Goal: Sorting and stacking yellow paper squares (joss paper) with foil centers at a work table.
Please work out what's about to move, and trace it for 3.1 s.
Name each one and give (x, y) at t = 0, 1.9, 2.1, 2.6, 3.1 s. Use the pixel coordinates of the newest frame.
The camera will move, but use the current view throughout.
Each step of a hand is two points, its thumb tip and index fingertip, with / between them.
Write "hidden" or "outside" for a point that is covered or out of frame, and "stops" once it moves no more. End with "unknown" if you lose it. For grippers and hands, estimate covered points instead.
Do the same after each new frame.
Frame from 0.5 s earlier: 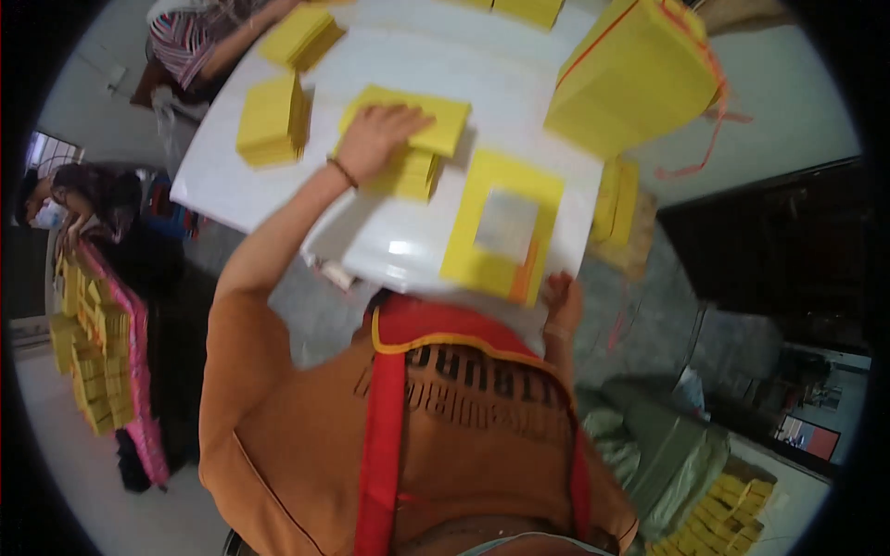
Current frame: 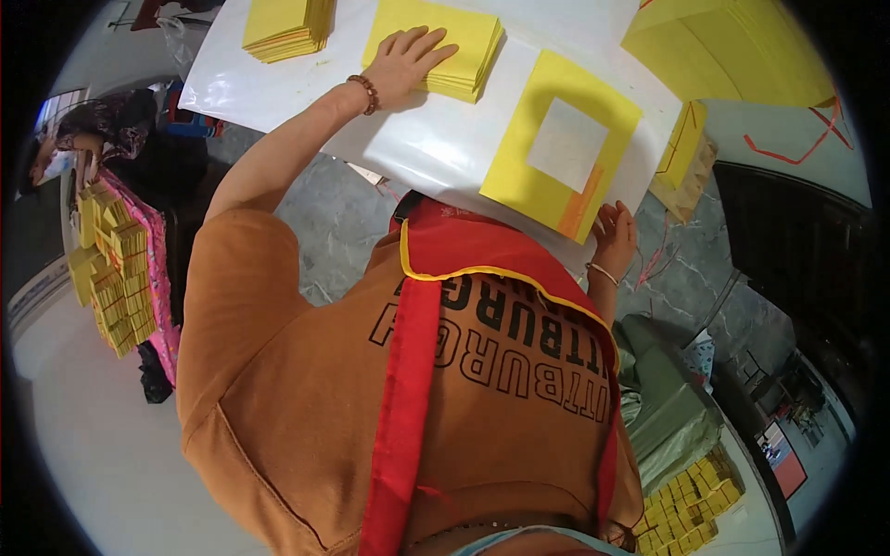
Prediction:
thick stack of folded yellow paper: (434, 69) (434, 69) (434, 69) (443, 45) (442, 47)
left hand: (418, 76)/(455, 50) (523, 211)/(549, 186) (517, 215)/(539, 189) (413, 39)/(399, 40) (414, 47)/(421, 47)
right hand: (625, 214)/(615, 204) (591, 200)/(601, 184) (599, 197)/(604, 184) (469, 37)/(490, 30) (475, 55)/(491, 40)

